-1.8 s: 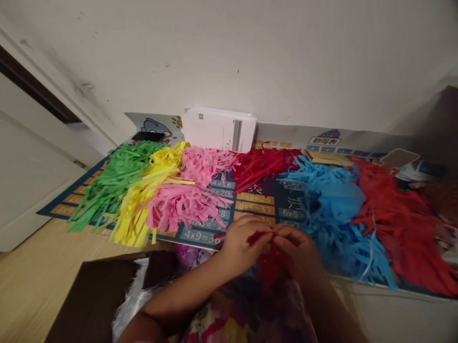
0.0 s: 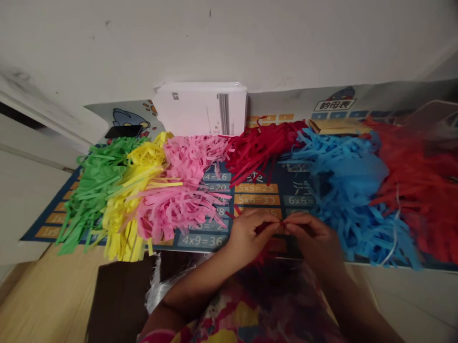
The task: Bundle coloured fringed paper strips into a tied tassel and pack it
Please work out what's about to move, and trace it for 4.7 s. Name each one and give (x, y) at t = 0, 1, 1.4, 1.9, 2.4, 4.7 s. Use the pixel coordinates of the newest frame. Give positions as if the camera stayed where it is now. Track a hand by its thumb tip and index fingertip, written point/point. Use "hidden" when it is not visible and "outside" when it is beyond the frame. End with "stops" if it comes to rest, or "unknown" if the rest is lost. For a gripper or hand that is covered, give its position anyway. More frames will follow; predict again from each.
red fringed paper sheet: (272, 233) (280, 228) (281, 231) (268, 241) (256, 249) hidden
thin metallic twist tie: hidden hidden hidden (407, 179) (279, 228) hidden
left hand: (279, 223)/(280, 224) (276, 228)/(282, 226) (289, 225)/(291, 228) (279, 221)/(289, 223) (271, 220)/(263, 220) (188, 180)/(191, 183)
right hand: (286, 223)/(284, 224) (289, 227)/(282, 226) (303, 227)/(294, 227) (415, 178)/(413, 186) (282, 234)/(283, 244) (241, 207)/(235, 206)

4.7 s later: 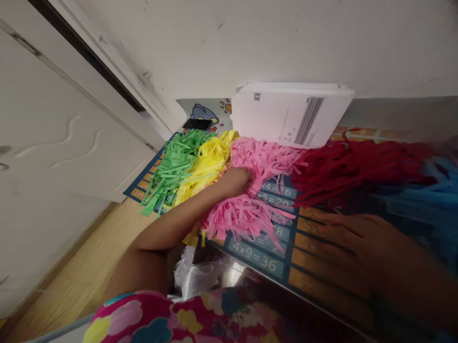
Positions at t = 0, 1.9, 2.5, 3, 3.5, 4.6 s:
pink fringed paper sheet: (252, 181) (350, 252) (348, 247) (349, 262) (345, 245) (355, 249)
left hand: (249, 182)/(249, 185) (352, 275)/(367, 268) (354, 282)/(359, 272) (321, 265)/(335, 252) (326, 234)/(320, 233) (334, 250)/(327, 247)

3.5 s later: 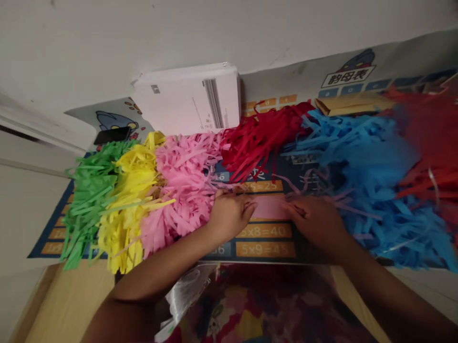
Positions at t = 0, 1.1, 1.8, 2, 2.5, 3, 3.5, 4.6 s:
pink fringed paper sheet: (269, 207) (273, 207) (266, 201) (264, 200) (265, 200) (266, 200) (259, 196) (266, 201)
left hand: (254, 204)/(252, 204) (261, 215)/(258, 214) (251, 207)/(252, 205) (250, 203)/(247, 204) (251, 197)/(245, 201) (259, 205)/(258, 203) (256, 201)/(253, 201) (247, 197)/(250, 199)
right hand: (285, 205)/(293, 216) (289, 211)/(282, 204) (280, 202)/(280, 205) (280, 197)/(282, 202) (280, 193)/(291, 205) (276, 201)/(275, 206) (265, 200)/(267, 202) (283, 195)/(288, 200)

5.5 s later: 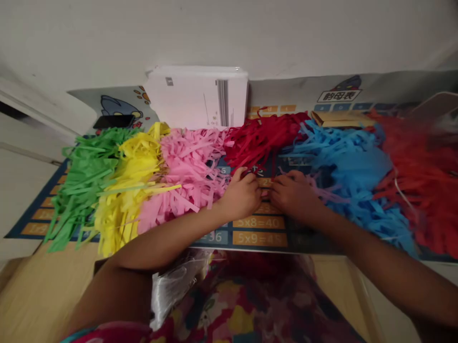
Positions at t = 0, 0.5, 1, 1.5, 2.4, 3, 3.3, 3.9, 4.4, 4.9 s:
pink fringed paper sheet: (266, 189) (264, 195) (262, 195) (264, 189) (277, 260) (266, 235) (265, 242) (277, 236) (284, 229) (284, 229)
left hand: (262, 197)/(256, 197) (254, 196)/(253, 196) (247, 192)/(245, 194) (261, 198)/(259, 197) (284, 245)/(289, 239) (268, 206)/(269, 215) (270, 212)/(271, 223) (281, 225)/(287, 228) (282, 229)/(286, 227) (289, 232)/(289, 226)
right hand: (271, 193)/(273, 197) (275, 193)/(273, 197) (277, 192)/(279, 195) (271, 190)/(270, 200) (284, 238)/(286, 232) (321, 173)/(317, 174) (322, 171)/(318, 173) (290, 227)/(287, 227) (291, 228)/(287, 226) (304, 230)/(296, 231)

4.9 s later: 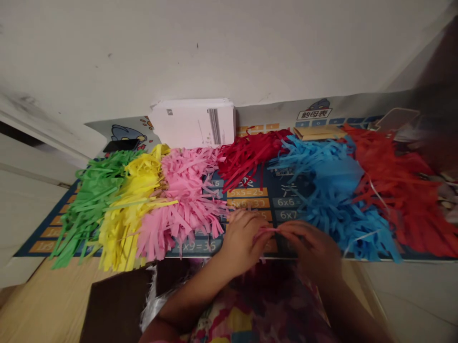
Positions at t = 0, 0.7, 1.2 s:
pink fringed paper sheet: (268, 232) (275, 224) (277, 233)
thin metallic twist tie: (378, 194) (378, 194) (365, 165)
left hand: (272, 234)/(272, 229) (278, 227)/(281, 228) (283, 233)/(291, 236)
right hand: (285, 231)/(278, 233) (283, 228)/(274, 230) (378, 168)/(373, 169)

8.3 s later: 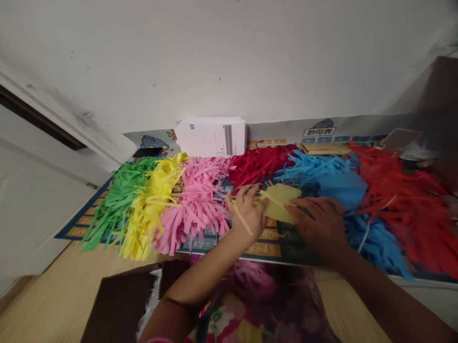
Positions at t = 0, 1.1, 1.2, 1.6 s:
yellow fringed paper sheet: (281, 202) (191, 223) (190, 223) (260, 214)
right hand: (295, 212)/(285, 210) (190, 263)/(180, 245) (192, 255)/(181, 242) (310, 221)/(303, 210)

